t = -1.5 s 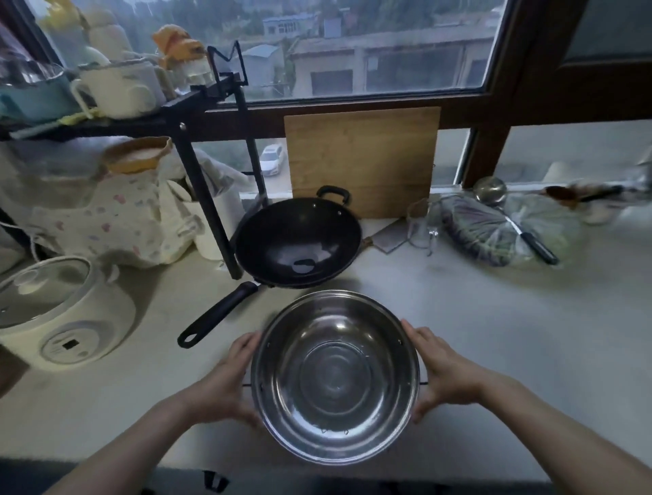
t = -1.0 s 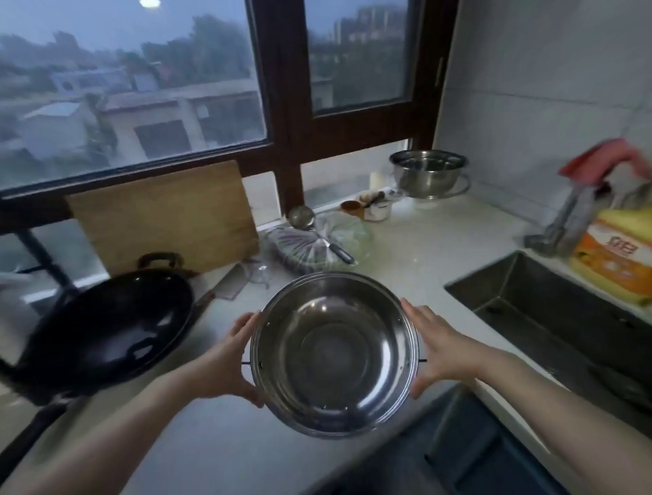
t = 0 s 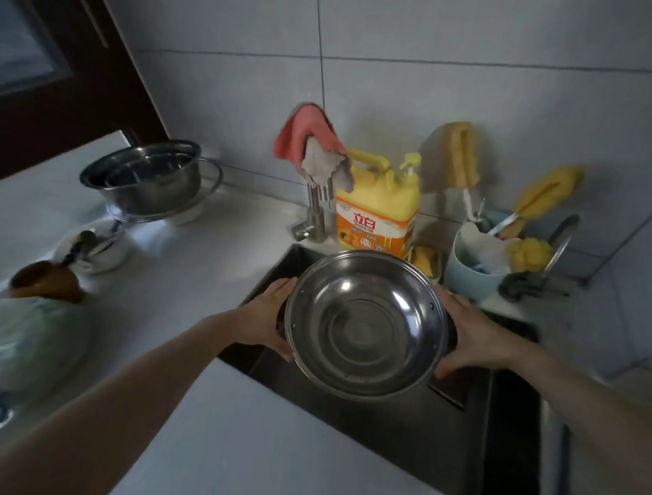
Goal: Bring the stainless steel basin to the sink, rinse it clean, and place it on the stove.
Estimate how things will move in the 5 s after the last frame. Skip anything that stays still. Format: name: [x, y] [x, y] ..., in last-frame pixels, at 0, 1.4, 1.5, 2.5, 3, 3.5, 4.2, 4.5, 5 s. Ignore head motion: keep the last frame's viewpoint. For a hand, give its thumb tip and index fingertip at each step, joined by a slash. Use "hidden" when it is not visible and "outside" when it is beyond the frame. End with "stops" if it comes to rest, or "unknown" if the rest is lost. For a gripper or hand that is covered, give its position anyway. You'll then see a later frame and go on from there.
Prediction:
stainless steel basin with black handles: [366, 325] [346, 349] stops
left hand: [298, 359]/[300, 275] [318, 342]/[316, 301] [323, 293]/[309, 263] [302, 230]/[299, 230] [301, 230]/[302, 230] [302, 231]/[302, 230] [295, 360]/[313, 306] [299, 360]/[316, 308] [296, 365]/[315, 307]
right hand: [430, 378]/[423, 279] [377, 386]/[399, 327] [378, 385]/[399, 327] [376, 391]/[398, 330] [376, 387]/[400, 328] [377, 386]/[400, 328] [375, 388]/[398, 329] stops

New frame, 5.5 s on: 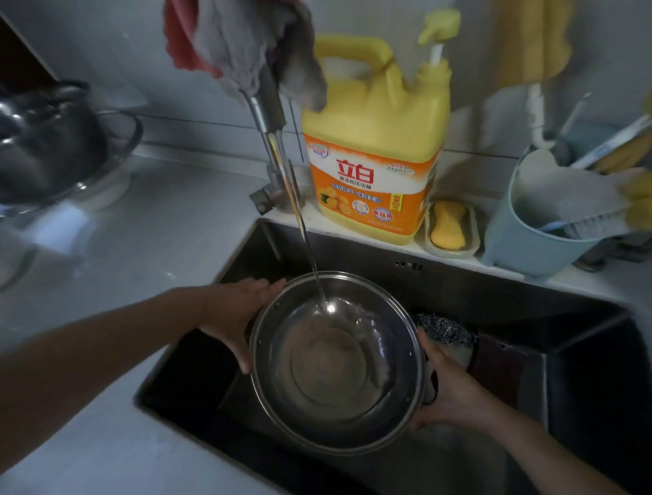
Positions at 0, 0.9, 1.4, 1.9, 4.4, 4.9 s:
stainless steel basin with black handles: [337, 362] [368, 357] [337, 316] [429, 253] [282, 331] [386, 315]
left hand: [253, 376]/[288, 277] [254, 393]/[267, 267] [243, 368]/[234, 225] [277, 301]/[184, 204] [166, 354]/[206, 206] [281, 359]/[238, 230]
right hand: [403, 432]/[411, 321] [484, 408]/[444, 260] [424, 396]/[457, 258] [616, 333]/outside [387, 410]/[392, 241] [515, 401]/[542, 239]

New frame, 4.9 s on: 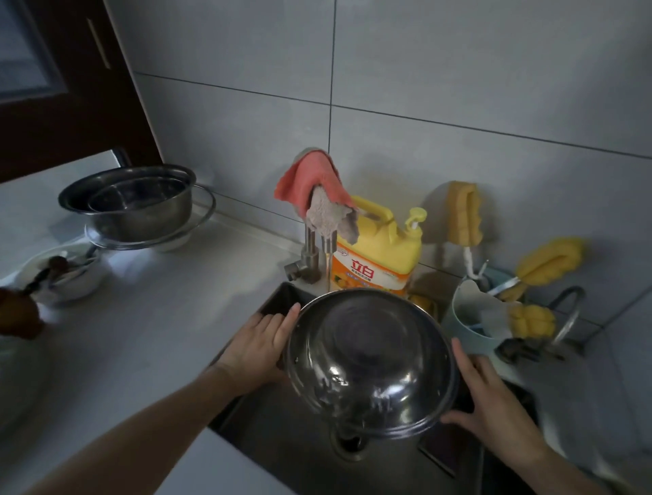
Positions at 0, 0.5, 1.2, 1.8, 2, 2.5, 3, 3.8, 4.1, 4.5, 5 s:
stainless steel basin with black handles: [371, 362] [451, 303] [440, 301] [319, 338] [311, 323] [346, 319] [354, 325] [341, 327] [406, 343] [440, 359] [337, 328]
left hand: [300, 383]/[293, 296] [344, 305]/[316, 234] [340, 315]/[311, 243] [261, 358]/[231, 306] [255, 342]/[226, 294] [287, 332]/[263, 284] [288, 339]/[272, 291] [279, 343]/[257, 290] [334, 348]/[317, 286] [353, 371]/[346, 292] [270, 349]/[252, 287]
right hand: [440, 431]/[453, 332] [551, 371]/[628, 308] [539, 363]/[590, 284] [399, 393]/[392, 300] [385, 365]/[378, 286] [419, 376]/[413, 286] [429, 385]/[427, 292] [418, 384]/[415, 297] [493, 433]/[492, 319] [539, 471]/[544, 335] [415, 385]/[415, 294]

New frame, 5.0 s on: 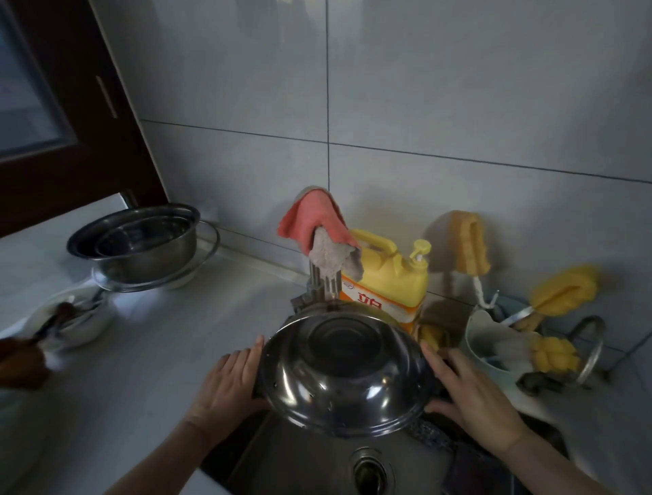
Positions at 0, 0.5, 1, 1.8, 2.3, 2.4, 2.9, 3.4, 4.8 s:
stainless steel basin with black handles: [345, 369] [341, 362] [384, 367] [348, 363] [325, 362] [320, 361] [354, 369] [381, 376] [384, 428]
left hand: [277, 395]/[256, 329] [278, 380]/[255, 327] [316, 383]/[300, 318] [289, 375]/[266, 323] [268, 376]/[245, 322] [260, 378]/[238, 323] [279, 404]/[267, 323] [295, 406]/[275, 321] [304, 459]/[307, 349]
right hand: [431, 428]/[423, 330] [420, 419]/[412, 325] [467, 440]/[458, 333] [424, 415]/[419, 327] [401, 411]/[400, 325] [395, 407]/[393, 323] [432, 430]/[426, 334] [475, 446]/[477, 342] [468, 462]/[450, 347]

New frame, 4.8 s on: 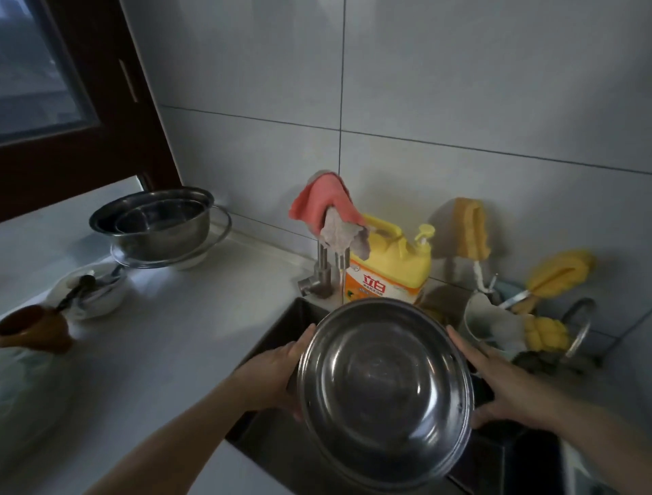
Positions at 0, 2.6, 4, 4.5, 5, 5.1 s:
stainless steel basin with black handles: [385, 393] [372, 376] [501, 209] [429, 336] [419, 342] [422, 358]
left hand: [311, 418]/[316, 321] [307, 393]/[327, 307] [345, 226]/[297, 140] [335, 338]/[313, 274] [331, 345]/[323, 275] [334, 362]/[332, 287]
right hand: [462, 425]/[449, 322] [438, 431]/[441, 325] [619, 315]/outside [533, 421]/[554, 343] [524, 439]/[537, 343] [521, 455]/[533, 354]

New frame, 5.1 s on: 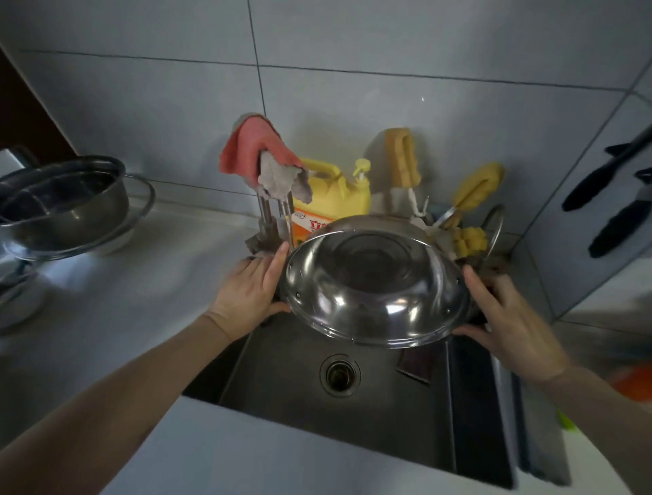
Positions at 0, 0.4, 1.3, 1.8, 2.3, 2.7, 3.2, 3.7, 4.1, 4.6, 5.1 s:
stainless steel basin with black handles: [375, 282] [380, 344] [366, 384] [364, 388] [365, 387] [365, 387] [362, 389] [362, 356] [372, 329] [451, 135] [520, 74]
left hand: [297, 305]/[281, 234] [318, 357]/[323, 288] [304, 376]/[302, 342] [272, 248]/[272, 245] [311, 317]/[292, 281] [308, 399]/[317, 337] [307, 401]/[323, 335] [306, 372]/[320, 299] [310, 355]/[315, 267] [307, 184]/[258, 103] [348, 156]/[307, 35]
right hand: [460, 338]/[463, 254] [443, 386]/[448, 312] [416, 416]/[413, 351] [416, 417]/[413, 354] [416, 417]/[414, 351] [418, 430]/[416, 351] [413, 432]/[414, 355] [414, 399]/[420, 318] [429, 384]/[446, 291] [543, 229]/outside [611, 174]/outside

